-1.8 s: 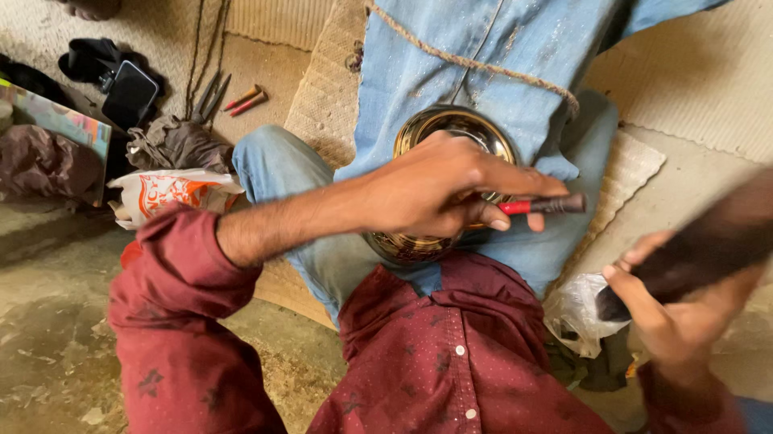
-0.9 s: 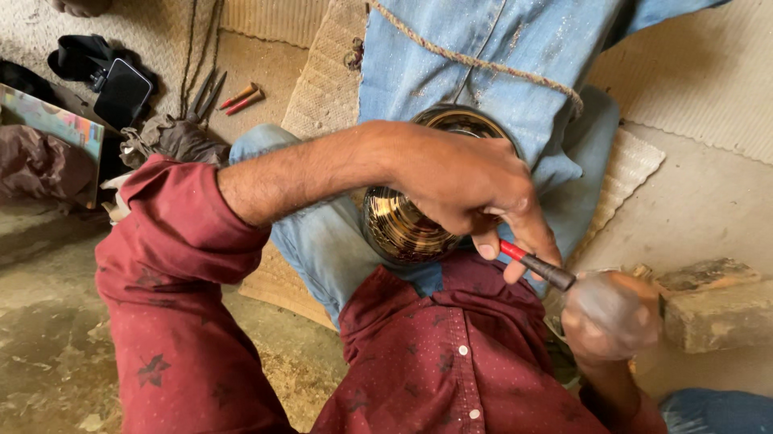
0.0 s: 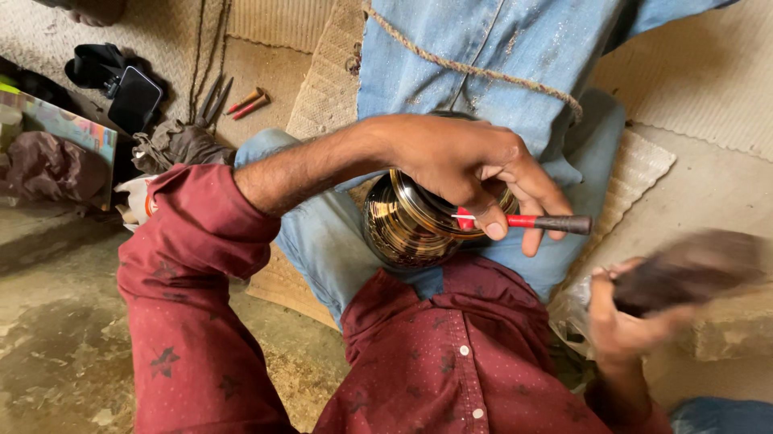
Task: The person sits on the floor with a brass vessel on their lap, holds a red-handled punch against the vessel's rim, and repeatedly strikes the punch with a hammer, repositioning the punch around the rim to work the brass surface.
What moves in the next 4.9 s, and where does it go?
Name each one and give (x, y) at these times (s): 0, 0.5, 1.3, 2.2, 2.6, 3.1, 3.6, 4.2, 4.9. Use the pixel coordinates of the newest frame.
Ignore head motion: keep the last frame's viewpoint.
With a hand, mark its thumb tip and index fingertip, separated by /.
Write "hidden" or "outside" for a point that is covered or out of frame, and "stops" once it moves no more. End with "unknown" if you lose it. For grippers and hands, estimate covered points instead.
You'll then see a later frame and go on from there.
red-handled metal punch: (524, 222) (520, 223) (512, 183) (509, 182) (522, 232) (524, 247) (513, 252) (519, 217) (519, 217)
dark wooden mallet: (686, 274) (671, 271) (617, 190) (749, 215) (715, 269) (659, 307) (624, 298) (678, 257) (658, 254)
left hand: (495, 248)/(574, 233) (493, 250)/(570, 236) (502, 212)/(555, 152) (488, 204)/(533, 149) (492, 252)/(567, 224) (491, 261)/(579, 262) (477, 261)/(549, 282) (491, 244)/(563, 235) (488, 244)/(557, 233)
right hand: (604, 276)/(703, 284) (587, 278)/(674, 256) (597, 255)/(646, 177) (672, 227)/(693, 230) (653, 276)/(704, 261) (612, 291)/(624, 301) (594, 290)/(656, 297) (605, 273)/(700, 264) (587, 275)/(662, 245)

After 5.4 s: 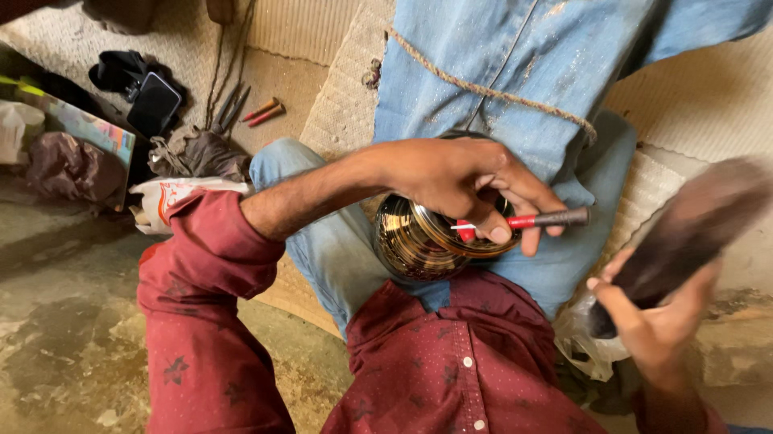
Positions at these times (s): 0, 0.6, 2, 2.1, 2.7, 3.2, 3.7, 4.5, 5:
red-handled metal punch: (524, 222) (518, 184) (563, 398) (617, 411) (465, 47) (468, 65) (486, 111) (500, 176) (509, 182)
dark wooden mallet: (679, 241) (629, 174) (666, 199) (641, 209) hidden hidden hidden (610, 209) (711, 235)
left hand: (505, 248)/(557, 231) (485, 216)/(533, 159) (545, 386)/(604, 409) (579, 355)/(641, 384) (477, 76)/(466, 16) (476, 90)/(481, 27) (475, 117)/(485, 88) (503, 208)/(514, 141) (507, 217)/(529, 149)
right hand: (601, 278)/(687, 234) (635, 241)/(657, 158) (629, 209)/(714, 169) (600, 221)/(668, 194) (469, 288)/(490, 231) (473, 274)/(474, 217) (458, 206)/(456, 180) (591, 230)/(615, 210) (651, 249)/(711, 192)

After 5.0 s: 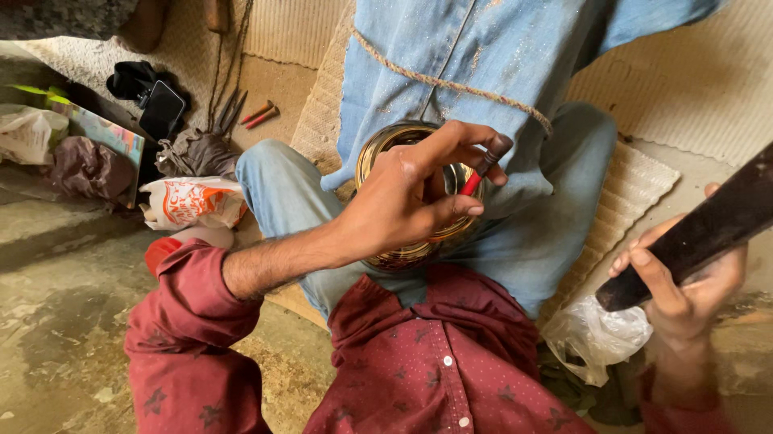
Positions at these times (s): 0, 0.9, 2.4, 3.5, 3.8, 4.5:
red-handled metal punch: (478, 175) (506, 199) (519, 253) (503, 203) (504, 208) (498, 182)
dark wooden mallet: (707, 231) (713, 264) (652, 282) (615, 243) (676, 257) (600, 176)
left hand: (479, 211)/(496, 142) (500, 230)/(533, 171) (482, 269)/(561, 254) (491, 229)/(548, 179) (491, 234)/(557, 189) (483, 208)/(522, 145)
right hand: (643, 247)/(707, 187) (650, 258)/(665, 265) (555, 290)/(640, 271) (564, 269)/(628, 247) (598, 268)/(686, 242) (592, 244)/(624, 161)

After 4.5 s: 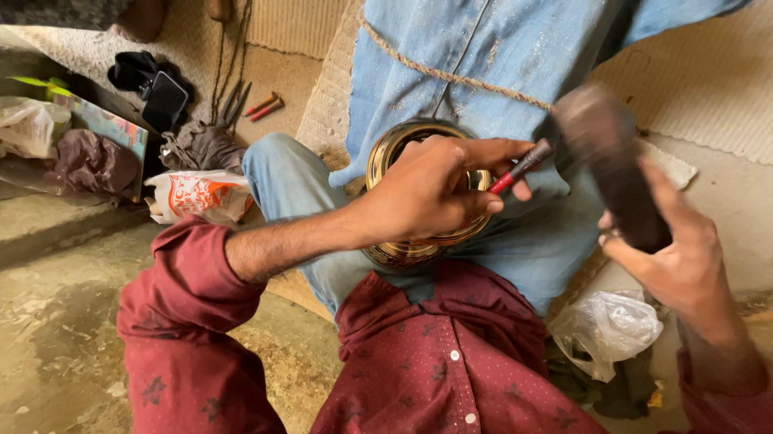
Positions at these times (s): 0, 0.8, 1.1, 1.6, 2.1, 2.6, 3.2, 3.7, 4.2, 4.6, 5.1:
red-handled metal punch: (510, 178) (498, 186) (511, 197) (531, 240) (521, 269) (514, 210) (513, 201) (498, 177) (501, 192) (526, 230) (516, 268)
dark wooden mallet: (614, 171) (720, 126) (622, 196) (636, 270) (592, 297) (629, 259) (621, 206) (667, 159) (684, 166) (702, 268) (610, 320)
left hand: (494, 205)/(536, 141) (485, 213)/(509, 146) (501, 218)/(544, 163) (494, 260)/(574, 234) (476, 275)/(558, 288) (498, 238)/(571, 195) (498, 228)/(560, 180) (495, 207)/(527, 133) (495, 207)/(532, 154) (484, 234)/(566, 215) (477, 268)/(555, 285)
right hand: (603, 240)/(639, 156) (639, 217)/(666, 179) (634, 250)/(667, 193) (568, 279)/(593, 278) (566, 287)/(583, 293) (563, 266)/(632, 253) (595, 255)/(637, 205) (610, 223)/(657, 140) (627, 219)/(682, 167) (612, 268)/(667, 258) (575, 283)/(602, 294)

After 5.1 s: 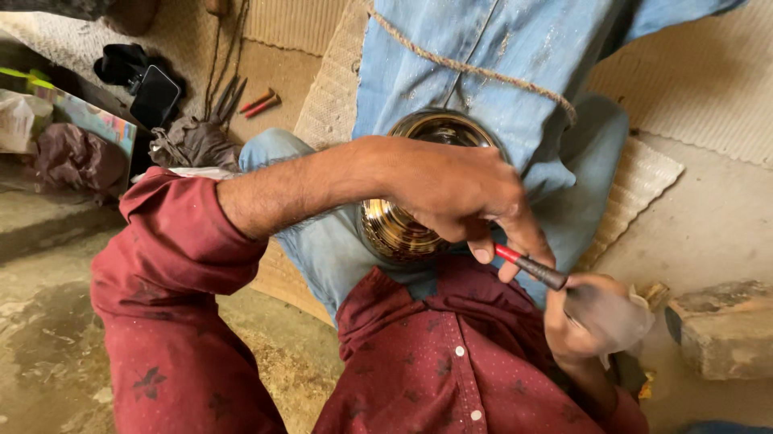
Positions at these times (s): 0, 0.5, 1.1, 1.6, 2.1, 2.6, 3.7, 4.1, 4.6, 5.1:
red-handled metal punch: (519, 260) (527, 224) (519, 217) (514, 186) (499, 176) (519, 202) (512, 262) (526, 204) (515, 212) (513, 206)
dark wooden mallet: (604, 313) (625, 285) (669, 276) (645, 194) (679, 147) (713, 257) (666, 346) (664, 282) (670, 250) (610, 224)
left hand: (480, 261)/(558, 276) (506, 238)/(559, 238) (499, 241)/(584, 207) (499, 216)/(561, 154) (488, 197)/(525, 131) (502, 222)/(554, 178) (475, 268)/(564, 288) (505, 228)/(580, 194) (492, 238)/(560, 219) (494, 227)/(560, 191)
right hand: (569, 278)/(596, 289) (569, 268)/(595, 275) (602, 268)/(719, 258) (588, 248)/(644, 183) (621, 221)/(680, 143) (632, 255)/(663, 255) (595, 285)/(631, 296) (582, 267)/(656, 269) (588, 262)/(679, 250) (588, 257)/(620, 245)

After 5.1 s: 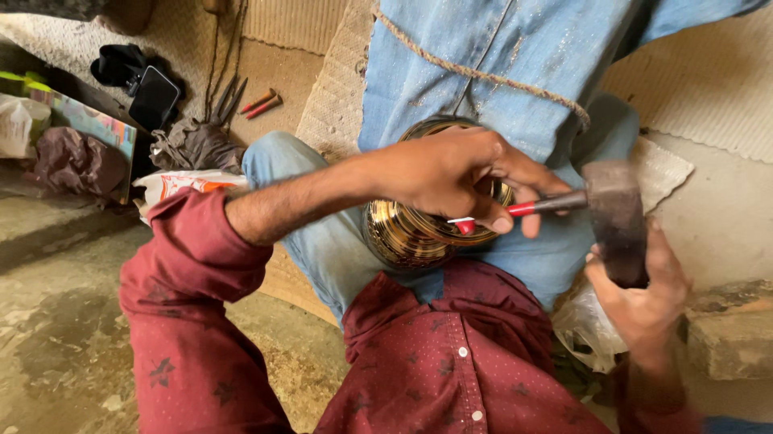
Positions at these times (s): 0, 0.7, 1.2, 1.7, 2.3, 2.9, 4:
red-handled metal punch: (522, 210) (516, 188) (535, 237) (519, 265) (529, 208) (521, 227) (521, 186)
dark wooden mallet: (617, 223) (660, 175) (692, 291) (658, 332) (649, 295) (691, 304) (661, 187)
left hand: (503, 231)/(570, 195) (500, 212)/(550, 152) (507, 256)/(590, 231) (484, 259)/(572, 287) (502, 235)/(584, 201) (491, 253)/(571, 239) (505, 212)/(553, 149)
right hand: (595, 257)/(627, 245) (635, 231)/(672, 205) (613, 283)/(690, 277) (599, 292)/(627, 298) (606, 279)/(686, 304) (618, 287)/(753, 299) (610, 247)/(681, 171)

